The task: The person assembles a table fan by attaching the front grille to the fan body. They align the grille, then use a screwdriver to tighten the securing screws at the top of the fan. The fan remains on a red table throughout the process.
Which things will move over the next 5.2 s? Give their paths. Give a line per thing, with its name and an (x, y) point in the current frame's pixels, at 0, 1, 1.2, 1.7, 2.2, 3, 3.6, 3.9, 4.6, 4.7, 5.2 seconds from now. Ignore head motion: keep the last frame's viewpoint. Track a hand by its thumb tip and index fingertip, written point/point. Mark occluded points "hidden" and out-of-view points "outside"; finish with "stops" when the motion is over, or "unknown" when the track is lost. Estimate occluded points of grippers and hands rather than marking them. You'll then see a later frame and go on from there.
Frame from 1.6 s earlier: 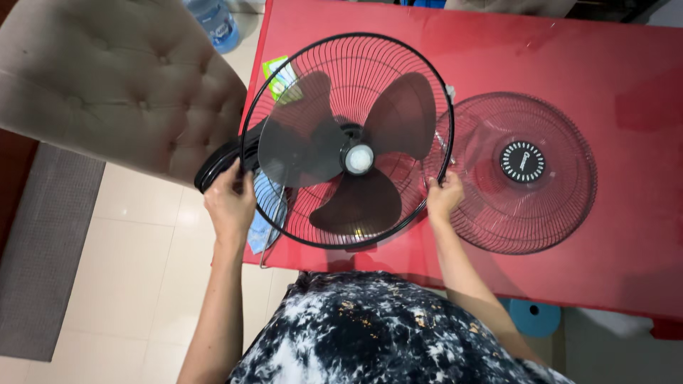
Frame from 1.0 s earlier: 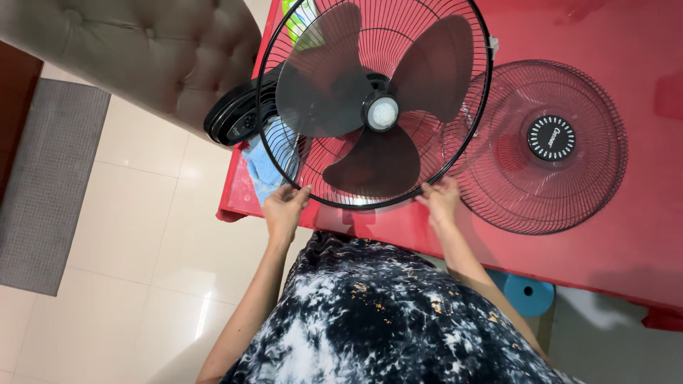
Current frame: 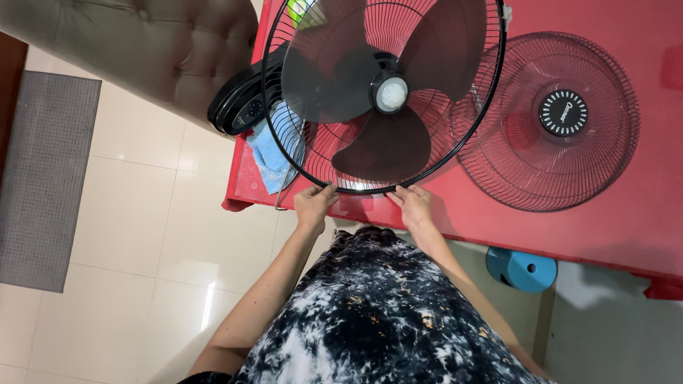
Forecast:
black table fan body with blades, rear grille and rim: (385, 90) (396, 82) (395, 81) (383, 90) (378, 91) (381, 89) (376, 84) (375, 86) (367, 90) stops
left hand: (333, 185)/(334, 186) (342, 178)/(335, 183) (329, 165)/(298, 152) (277, 94)/(256, 76) (264, 89)/(251, 70) (249, 111)/(242, 102) (254, 88)/(242, 70) (250, 86)/(240, 67) (240, 94)/(230, 78) (240, 93)/(230, 77) (241, 90)/(232, 72)
right hand: (399, 187)/(399, 186) (406, 182)/(407, 179) (411, 180)/(421, 173) (421, 171)/(424, 171) (453, 142)/(471, 141) outside outside outside (468, 11)/outside (471, 19)/outside (473, 46)/(475, 41)

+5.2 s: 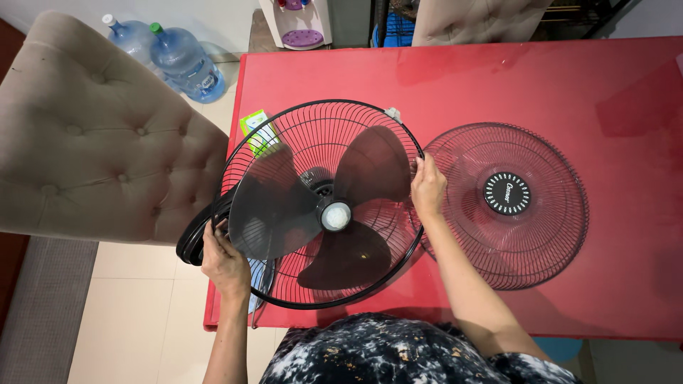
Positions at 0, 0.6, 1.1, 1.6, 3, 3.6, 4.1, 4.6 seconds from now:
black table fan body with blades, rear grille and rim: (330, 209) (333, 208) (339, 209) (343, 210) (353, 200) (357, 195) stops
left hand: (219, 230)/(211, 217) (222, 227)/(217, 216) (226, 228)/(220, 218) (230, 227)/(225, 215) (264, 276)/(263, 279) (287, 279)/(287, 286) (289, 278)/(290, 283) (292, 278)/(293, 284)
right hand: (420, 159)/(421, 155) (425, 179)/(427, 185) (432, 228)/(428, 220) (430, 239)/(424, 236) (412, 271)/(411, 275) (412, 263)/(411, 262) (391, 267)/(396, 263) (376, 284)/(374, 279)

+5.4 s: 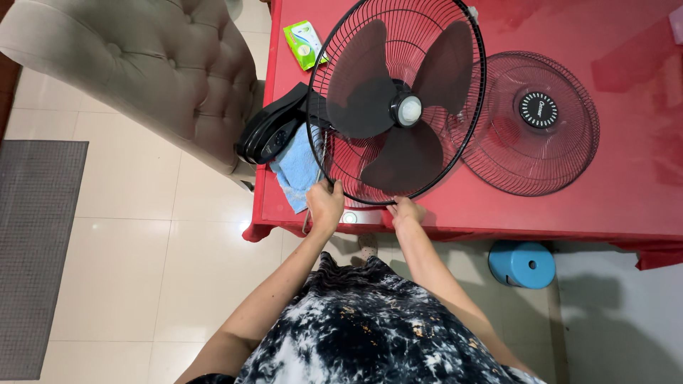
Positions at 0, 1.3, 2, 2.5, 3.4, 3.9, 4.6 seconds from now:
black table fan body with blades, rear grille and rim: (402, 105) (403, 100) (407, 102) (399, 103) (383, 108) (376, 111) (372, 117)
left hand: (339, 180)/(334, 191) (357, 193)/(359, 201) (331, 155)/(303, 132) (307, 98)/(300, 85) (295, 108)/(289, 99) (292, 108)/(287, 98) (304, 65)/(291, 44)
right hand: (397, 196)/(398, 196) (385, 191)/(386, 192) (387, 195)/(386, 193) (398, 192)/(398, 193) (467, 135)/(470, 132) (461, 127)/(461, 129) (468, 83)/(470, 82)

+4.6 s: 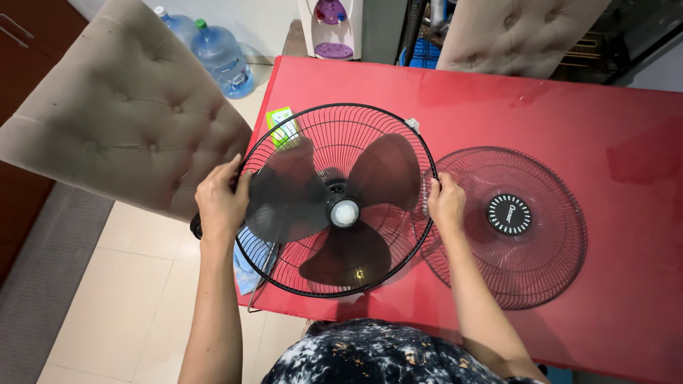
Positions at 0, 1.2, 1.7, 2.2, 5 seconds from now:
black table fan body with blades, rear grille and rim: (339, 206) (341, 205) (334, 201) (334, 201) (344, 174)
round wire front grille with logo badge: (508, 215) (508, 215) (517, 230) (523, 244) (528, 218)
left hand: (248, 172)/(238, 155) (334, 111)/(333, 100) (371, 128)/(369, 99) (499, 219)/(464, 180) unknown
right hand: (434, 178)/(437, 177) (513, 185)/(541, 179) (507, 229)/(553, 210) (575, 269)/(615, 295) (417, 104)/(417, 96)

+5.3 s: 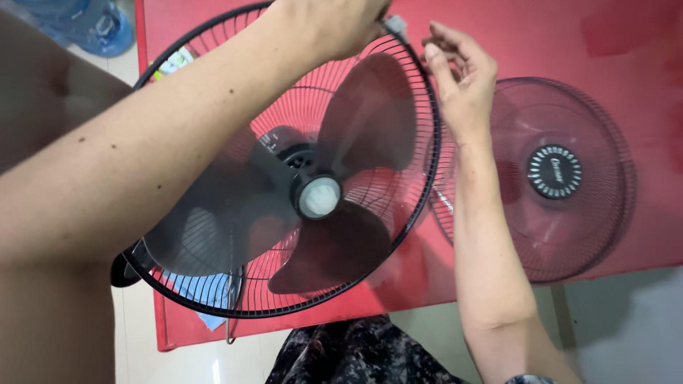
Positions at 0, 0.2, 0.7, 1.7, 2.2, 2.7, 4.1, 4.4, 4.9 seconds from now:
black table fan body with blades, rear grille and rim: (309, 183) (303, 184) (278, 195) stops
round wire front grille with logo badge: (553, 173) (553, 173) (556, 178) (631, 165) (404, 226) (310, 236) (308, 232) stops
left hand: (387, 25)/(371, 9) (383, 37)/(361, 13) (551, 145)/(507, 85) (649, 122)/(581, 52) (339, 292)/(119, 295) (213, 283)/(23, 295) (213, 250)/(48, 235) (211, 253)/(48, 233) (208, 253)/(34, 240)
right hand: (431, 49)/(434, 24) (496, 77)/(504, 55) (623, 178)/(637, 187) outside (514, 154)/(498, 142) (411, 162)/(413, 147) (413, 170)/(416, 150) (413, 172)/(414, 151) (411, 170)/(410, 154)

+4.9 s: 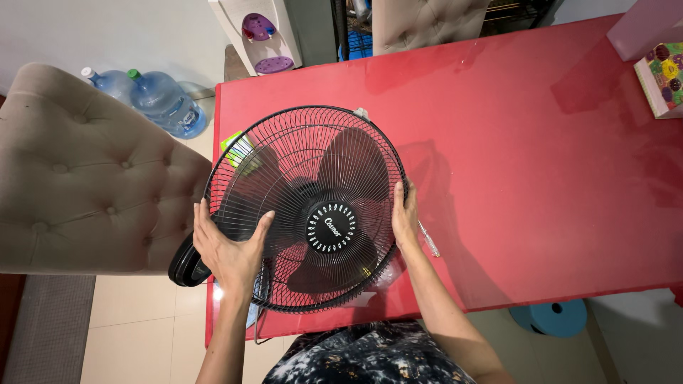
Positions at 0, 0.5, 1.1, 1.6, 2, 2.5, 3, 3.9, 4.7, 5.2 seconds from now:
black table fan body with blades, rear grille and rim: (313, 211) (313, 211) (308, 220) (297, 225) (289, 235) (293, 208) (298, 210) (299, 207) (298, 203) (300, 201)
round wire front grille with logo badge: (329, 225) (329, 227) (324, 236) (314, 238) (308, 226) (312, 201) (317, 198) (315, 179) (315, 172) (317, 167)
left hand: (273, 215)/(200, 199) (272, 217)/(197, 198) (264, 215)/(194, 180) (261, 185)/(218, 125) (288, 139)/(300, 93) (311, 123)/(325, 110) (312, 114)/(323, 119) (338, 115)/(342, 123) (340, 112)/(351, 116) (336, 113)/(349, 114)
right hand: (401, 183)/(405, 178) (401, 186)/(402, 179) (399, 194)/(403, 189) (391, 206)/(401, 202) (386, 204)/(398, 195) (387, 184)/(391, 161) (373, 147)/(368, 137) (371, 142)/(366, 137) (369, 139)/(365, 131) (369, 135)/(365, 130)

